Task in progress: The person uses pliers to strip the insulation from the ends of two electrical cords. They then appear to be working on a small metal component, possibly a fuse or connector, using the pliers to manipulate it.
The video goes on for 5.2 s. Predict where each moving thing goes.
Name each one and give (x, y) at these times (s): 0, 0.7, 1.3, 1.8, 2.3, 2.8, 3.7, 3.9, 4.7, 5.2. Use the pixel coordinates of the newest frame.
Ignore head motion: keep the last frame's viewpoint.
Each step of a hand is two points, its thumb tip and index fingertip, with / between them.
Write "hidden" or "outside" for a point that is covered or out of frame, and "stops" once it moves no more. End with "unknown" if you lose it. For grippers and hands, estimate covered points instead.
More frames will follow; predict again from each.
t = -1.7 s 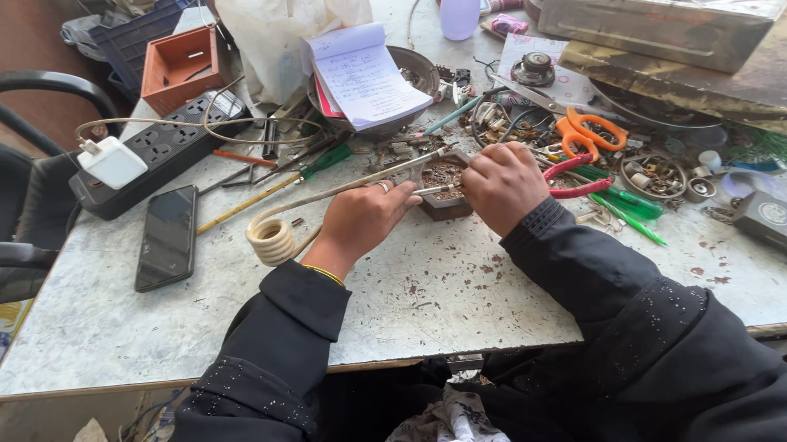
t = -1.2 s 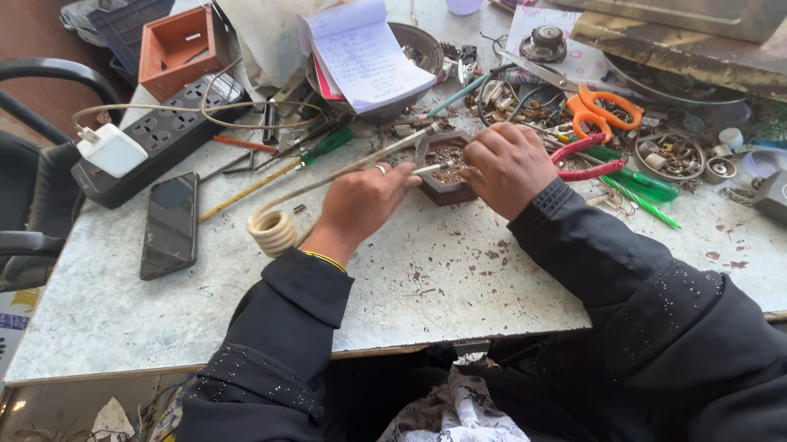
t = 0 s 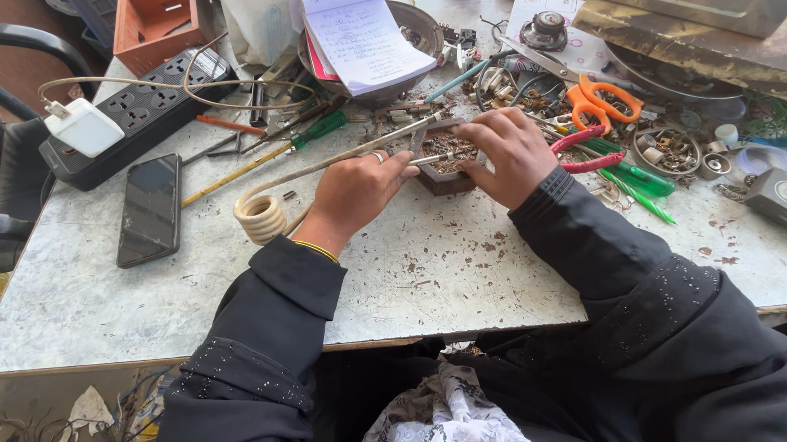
coiled heating element with two long prongs: (330, 162) (328, 161) (325, 161) (320, 159) (324, 157) (322, 155) (337, 164) (335, 168) (358, 179) (328, 181)
red-handled pliers: (572, 151) (572, 151) (572, 151) (572, 151) (572, 151) (572, 151) (572, 151) (572, 151) (572, 151) (548, 159)
left hand: (415, 173)/(407, 154) (414, 172)/(405, 154) (410, 171)/(404, 155) (408, 168)/(400, 152) (410, 171)/(403, 155) (409, 168)/(404, 148) (425, 197)/(429, 168) (420, 197)/(422, 171) (435, 193)/(436, 155) (411, 171)/(420, 146)
right hand: (467, 162)/(462, 134) (466, 162)/(462, 138) (464, 160)/(465, 143) (473, 154)/(457, 132) (464, 160)/(462, 151) (478, 158)/(447, 141) (467, 203)/(468, 176) (483, 161)/(480, 139) (475, 160)/(475, 161) (548, 159)/(539, 148)

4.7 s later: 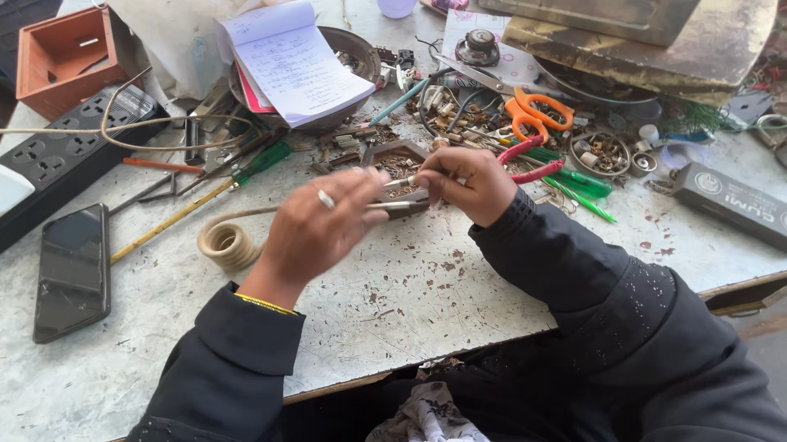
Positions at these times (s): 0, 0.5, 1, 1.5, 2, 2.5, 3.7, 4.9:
coiled heating element with two long prongs: (301, 215) (269, 220) (261, 217) (250, 220) (255, 222) (267, 222) (268, 233) (324, 216)
red-handled pliers: (519, 161) (487, 172) (482, 168) (483, 126) (444, 196) (438, 194) (447, 183) (478, 178)
left hand: (383, 222)/(379, 184) (357, 199)/(363, 173) (352, 196)/(351, 177) (334, 187)/(334, 162) (330, 177)/(332, 153) (339, 180)/(349, 152) (357, 196)/(346, 176) (358, 223)/(335, 234)
right hand: (420, 181)/(420, 181) (489, 170)/(479, 160) (499, 159)/(479, 153) (487, 146)/(483, 115) (439, 214)/(424, 187) (489, 147)/(423, 176) (453, 194)/(438, 154) (476, 182)/(468, 153)

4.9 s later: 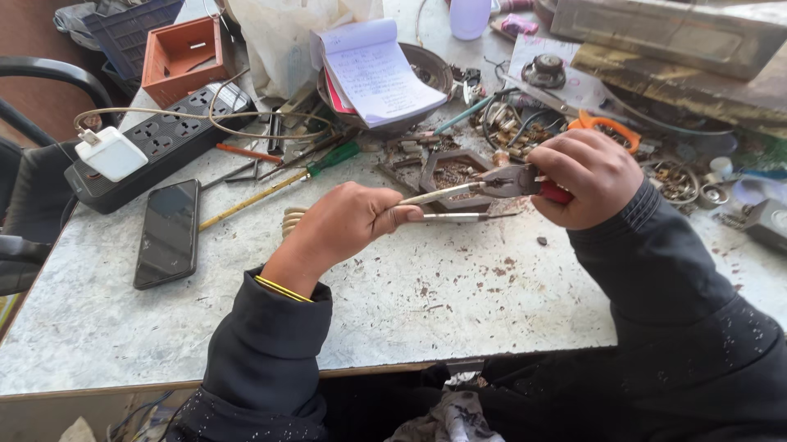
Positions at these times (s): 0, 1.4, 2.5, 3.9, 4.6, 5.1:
coiled heating element with two long prongs: (387, 209) (363, 206) (353, 213) (351, 209) (353, 208) (383, 209)
red-handled pliers: (541, 185) (504, 184) (493, 189) (480, 190) (490, 185) (515, 185)
left hand: (419, 218)/(395, 228) (412, 185)/(398, 178) (402, 184)/(385, 184) (399, 181)/(381, 184) (401, 183)/(384, 180) (418, 195)/(406, 209)
right hand: (537, 190)/(533, 160) (488, 202)/(490, 194) (497, 203)/(502, 188) (485, 201)/(489, 198) (484, 208)/(492, 186) (500, 197)/(499, 170)

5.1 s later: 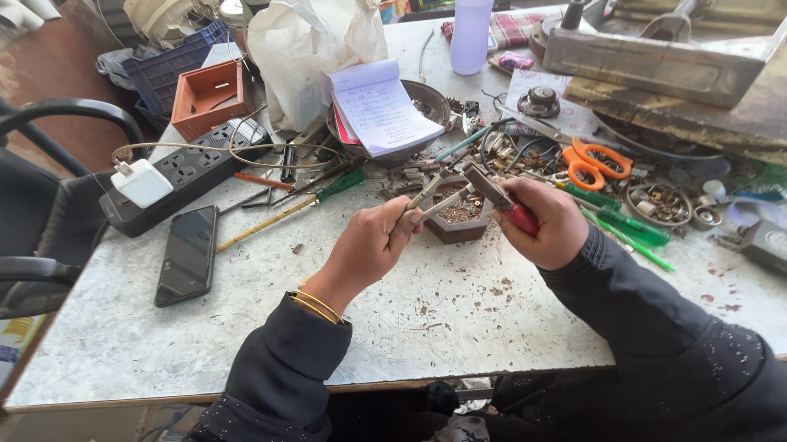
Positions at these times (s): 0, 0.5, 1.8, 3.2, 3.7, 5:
coiled heating element with two long prongs: (387, 227) (407, 261) (393, 258) (373, 222) (373, 229) (385, 236)
red-handled pliers: (509, 206) (523, 250) (518, 239) (522, 176) (528, 196) (567, 208)
left hand: (419, 215)/(409, 228) (430, 261)/(412, 282) (417, 262)/(412, 278) (405, 210)/(398, 231) (414, 207)/(398, 212) (431, 217)/(412, 219)
right hand: (496, 217)/(494, 192) (507, 226)/(509, 205) (508, 213)/(501, 196) (518, 180)/(504, 148) (505, 211)/(501, 178) (484, 205)/(492, 204)

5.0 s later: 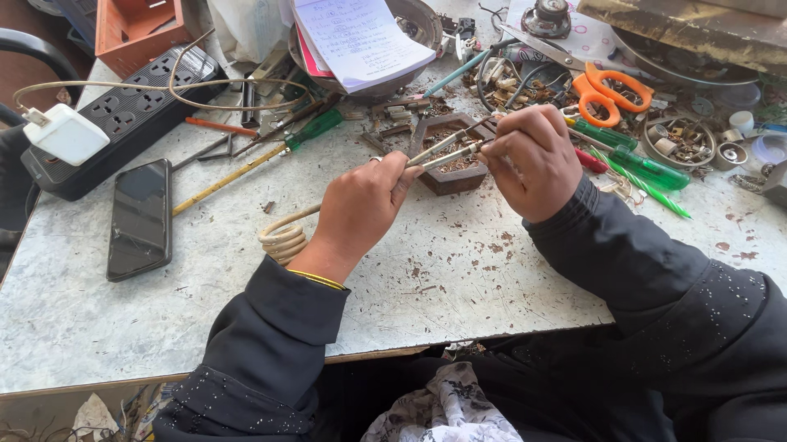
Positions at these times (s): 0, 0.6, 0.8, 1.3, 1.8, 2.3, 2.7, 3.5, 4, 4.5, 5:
coiled heating element with two long prongs: (366, 194) (350, 183) (351, 180) (345, 172) (337, 174) (341, 175) (341, 177) (339, 182) (341, 188) (321, 190) (333, 194)
red-handled pliers: (580, 157) (580, 157) (534, 151) (536, 117) (505, 166) (506, 169) (501, 172) (515, 173) (516, 170) (491, 176) (499, 181)
left hand: (420, 171)/(398, 173) (396, 155)/(375, 166) (395, 152)/(374, 160) (385, 146)/(365, 157) (381, 144)/(362, 153) (386, 147)/(370, 149) (389, 151)/(371, 151) (379, 167)/(375, 174) (386, 181)/(384, 192) (380, 158)/(359, 154) (392, 167)/(377, 151)
right hand: (482, 155)/(491, 154) (546, 138)/(544, 110) (547, 146)/(541, 135) (544, 124)/(537, 110) (501, 190)/(485, 158) (502, 195)/(480, 162) (521, 161)/(481, 159) (519, 199)/(498, 148) (524, 187)/(500, 146) (505, 196)/(463, 167) (479, 201)/(466, 174)

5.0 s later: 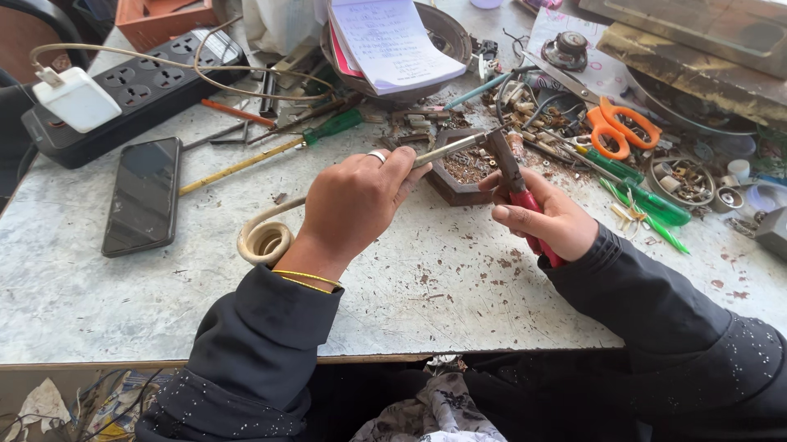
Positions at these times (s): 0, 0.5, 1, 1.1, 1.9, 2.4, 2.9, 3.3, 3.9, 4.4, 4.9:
coiled heating element with two long prongs: (357, 190) (355, 193) (360, 193) (360, 195) (367, 199) (371, 196) (378, 209) (383, 210) (385, 207) (378, 220) (377, 211)
red-handled pliers: (521, 196) (518, 199) (526, 192) (528, 193) (541, 170) (540, 164) (591, 174) stops
left hand: (420, 171)/(406, 153) (422, 171)/(407, 157) (422, 177)/(410, 158) (426, 176)/(406, 168) (418, 207)/(401, 206) (431, 206)/(407, 187) (437, 219)/(416, 195) (446, 201)/(448, 179) (451, 196)/(458, 177) (468, 200)/(465, 189) (467, 209)/(459, 191)
right hand: (498, 215)/(485, 187) (496, 220)/(482, 195) (503, 216)/(500, 199) (509, 211)/(504, 198) (547, 175)/(537, 153) (516, 178)/(515, 137) (497, 188)/(490, 167) (502, 187)/(504, 166) (503, 187)/(504, 175) (495, 197)/(491, 178) (493, 204)/(491, 189)

